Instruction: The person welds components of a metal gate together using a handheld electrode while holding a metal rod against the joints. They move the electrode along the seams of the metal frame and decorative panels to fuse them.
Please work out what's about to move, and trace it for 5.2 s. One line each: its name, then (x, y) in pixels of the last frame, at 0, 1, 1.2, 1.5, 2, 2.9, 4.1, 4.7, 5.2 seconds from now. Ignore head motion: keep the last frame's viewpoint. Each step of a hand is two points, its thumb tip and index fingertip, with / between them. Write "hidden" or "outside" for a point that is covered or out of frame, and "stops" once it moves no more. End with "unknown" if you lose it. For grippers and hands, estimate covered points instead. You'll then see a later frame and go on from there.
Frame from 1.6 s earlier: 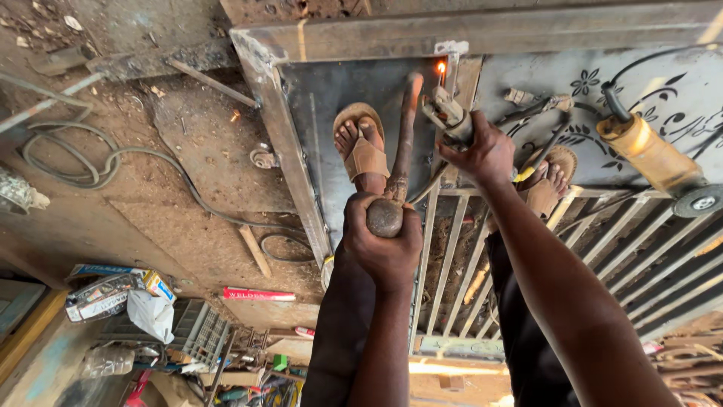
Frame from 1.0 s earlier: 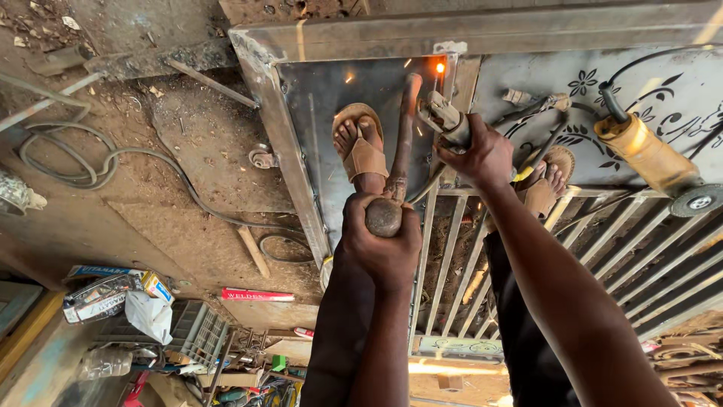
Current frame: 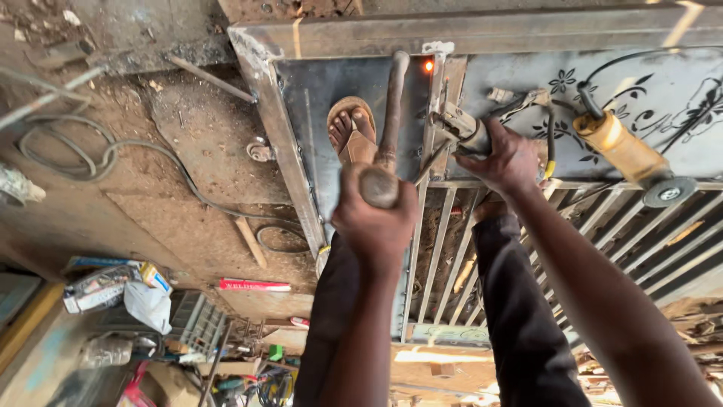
metal-handled hammer: (386, 147) (379, 157) (378, 155) (376, 154) (377, 153) (377, 154) (346, 128) (355, 62) (453, 83)
welding electrode holder: (465, 129) (441, 120) (432, 106) (439, 104) (443, 99) (442, 95) (436, 203) (314, 241) (218, 147)
left hand: (400, 183)/(384, 176) (383, 181)/(367, 175) (382, 179)/(364, 172) (380, 176)/(362, 172) (380, 175)/(362, 171) (382, 176)/(361, 172) (350, 155)/(331, 136) (339, 70)/(338, 39) (449, 84)/(482, 56)
right hand: (460, 157)/(486, 132) (441, 147)/(463, 123) (431, 133)/(454, 111) (436, 128)/(460, 109) (438, 126)/(463, 105) (438, 122)/(463, 98) (405, 219)/(442, 206) (301, 238)/(307, 226) (210, 153)/(221, 130)

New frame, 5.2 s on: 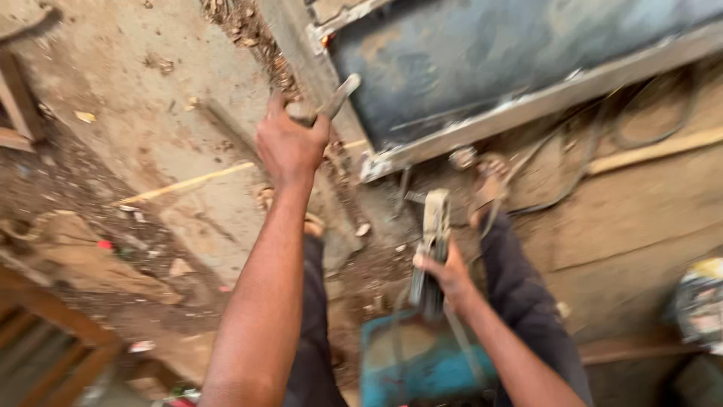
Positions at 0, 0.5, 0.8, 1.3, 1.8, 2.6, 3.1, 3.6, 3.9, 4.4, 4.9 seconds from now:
metal-handled hammer: (323, 107) (337, 137) (328, 120) (341, 67) (324, 62) (323, 54) (320, 47) (322, 46) (328, 63) (339, 138) (345, 119)
welding electrode holder: (433, 249) (430, 221) (493, 203) (391, 154) (342, 116) (336, 108) (327, 115) (329, 118) (351, 145) (373, 169) (352, 167)
left hand: (321, 116)/(295, 101) (332, 153)/(314, 140) (328, 133)/(308, 120) (346, 71)/(324, 46) (337, 69)/(309, 46) (346, 60)/(308, 39) (340, 60)/(306, 33) (346, 63)/(318, 40) (332, 73)/(308, 51) (334, 162)/(318, 142) (349, 126)/(329, 103)
right hand: (420, 262)/(431, 237) (421, 220)/(433, 210) (484, 219)/(481, 186) (374, 155)/(398, 142) (322, 113)/(345, 109) (316, 104)/(339, 100) (304, 104)/(344, 100) (316, 109)/(338, 105) (332, 146)/(358, 147) (355, 173)/(373, 174) (335, 162)/(365, 158)

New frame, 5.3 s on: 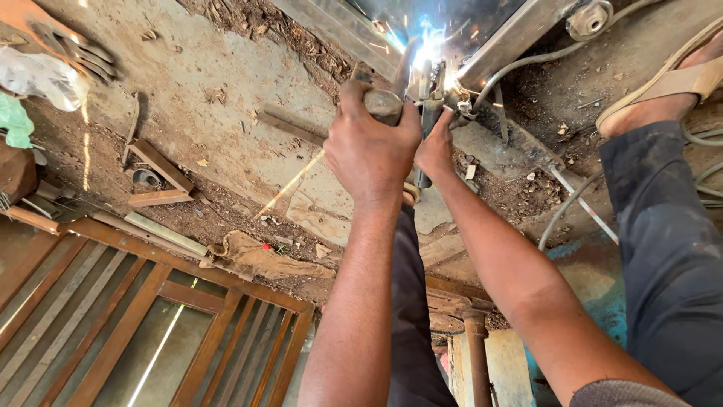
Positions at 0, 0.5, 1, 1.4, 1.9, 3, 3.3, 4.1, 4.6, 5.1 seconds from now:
metal-handled hammer: (394, 90) (395, 94) (396, 87) (396, 89) (398, 85) (396, 90) (393, 88) (397, 92) (397, 86) (377, 116)
welding electrode holder: (429, 111) (434, 111) (432, 105) (431, 106) (430, 103) (451, 113) (446, 112) (450, 120) (491, 204) (470, 148)
left hand: (399, 105)/(365, 90) (392, 109)/(363, 99) (401, 105)/(366, 93) (402, 104)/(369, 93) (402, 104)/(369, 91) (403, 108)/(366, 93) (405, 102)/(368, 95) (409, 103)/(383, 100) (400, 100)/(372, 94) (374, 130)/(355, 123)
right hand: (410, 132)/(440, 108) (405, 128)/(449, 107) (409, 128)/(446, 108) (410, 125)/(443, 106) (410, 122)/(441, 104) (429, 146)/(467, 116) (424, 144)/(458, 117) (426, 142)/(464, 117) (485, 224)/(502, 197) (467, 174)/(492, 154)

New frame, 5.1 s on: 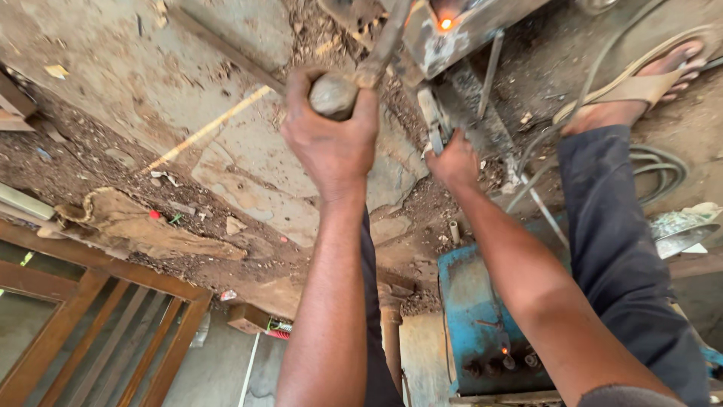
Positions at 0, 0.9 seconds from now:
welding electrode holder: (436, 127) (432, 148)
right hand: (430, 156)/(457, 137) (422, 163)/(439, 147)

